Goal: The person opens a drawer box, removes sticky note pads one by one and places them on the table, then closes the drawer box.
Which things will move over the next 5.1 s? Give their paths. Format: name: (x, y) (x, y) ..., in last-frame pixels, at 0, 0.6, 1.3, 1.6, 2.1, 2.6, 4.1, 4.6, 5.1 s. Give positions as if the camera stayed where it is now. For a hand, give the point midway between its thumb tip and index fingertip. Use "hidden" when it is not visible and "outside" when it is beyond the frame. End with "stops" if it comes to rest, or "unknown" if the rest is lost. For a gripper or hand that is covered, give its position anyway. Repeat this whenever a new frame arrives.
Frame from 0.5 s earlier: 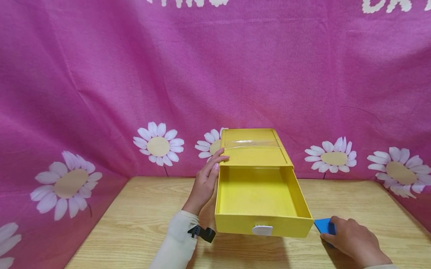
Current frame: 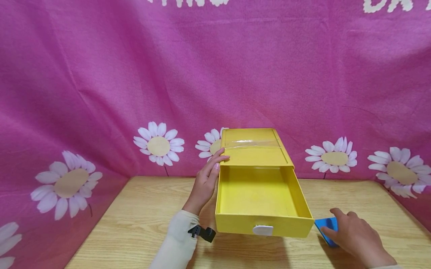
right hand: (323, 218) (312, 205) (312, 199) (313, 200) (316, 204) (308, 213) (269, 227) stops

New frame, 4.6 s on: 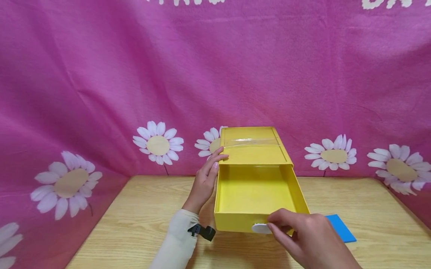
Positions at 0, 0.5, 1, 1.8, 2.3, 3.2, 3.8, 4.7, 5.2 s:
yellow drawer with white tab: (261, 207) (260, 207) (261, 205) (260, 200) (260, 196) (257, 187) (256, 182) (255, 178) (255, 176)
right hand: (266, 223) (265, 224) (266, 222) (266, 214) (266, 209) (261, 195) (259, 187) (258, 178) (258, 176)

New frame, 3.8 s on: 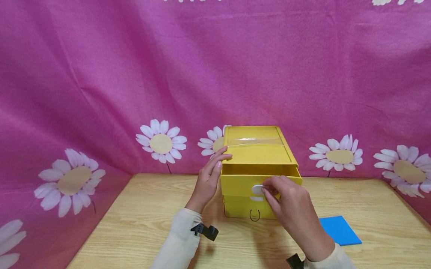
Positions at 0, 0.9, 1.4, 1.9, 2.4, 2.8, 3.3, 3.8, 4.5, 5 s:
yellow drawer with white tab: (260, 182) (259, 178) stops
right hand: (263, 187) (262, 179) (262, 176) (262, 176) (261, 175) (262, 175) (263, 174) stops

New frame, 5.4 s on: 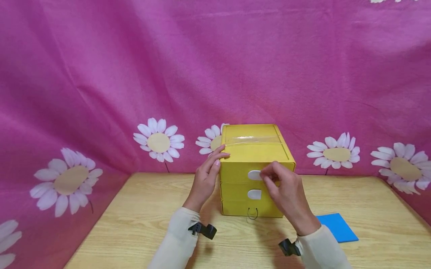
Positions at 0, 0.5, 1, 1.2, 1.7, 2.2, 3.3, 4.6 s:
right hand: (262, 173) (263, 174) (266, 175) (265, 180) (262, 188) (260, 190) (260, 193) (262, 199)

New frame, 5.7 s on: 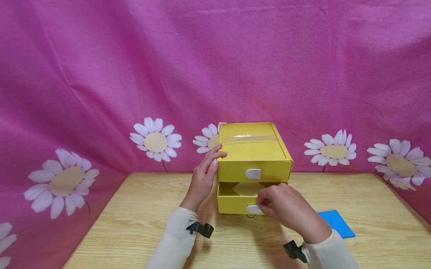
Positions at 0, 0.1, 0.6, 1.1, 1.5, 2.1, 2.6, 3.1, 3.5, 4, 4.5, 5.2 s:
yellow drawer with white tab: (253, 200) (253, 201) (253, 202) (253, 205) (253, 206) (253, 208) (254, 209) (254, 209) (254, 210) (254, 210) (254, 211) (255, 214)
right hand: (261, 204) (261, 205) (261, 208) (263, 211) (265, 214) (266, 216) (266, 219) (265, 221) (266, 221) (264, 222) (265, 225) (266, 229)

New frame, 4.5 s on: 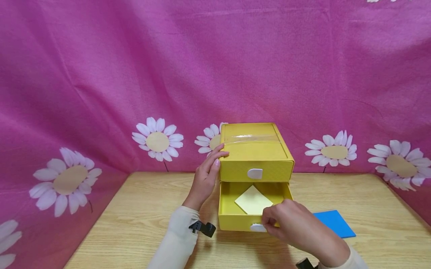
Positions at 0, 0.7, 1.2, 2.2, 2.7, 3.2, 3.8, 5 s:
right hand: (267, 224) (268, 228) (269, 230) (269, 229) (273, 215) (269, 211) (261, 206) (255, 210)

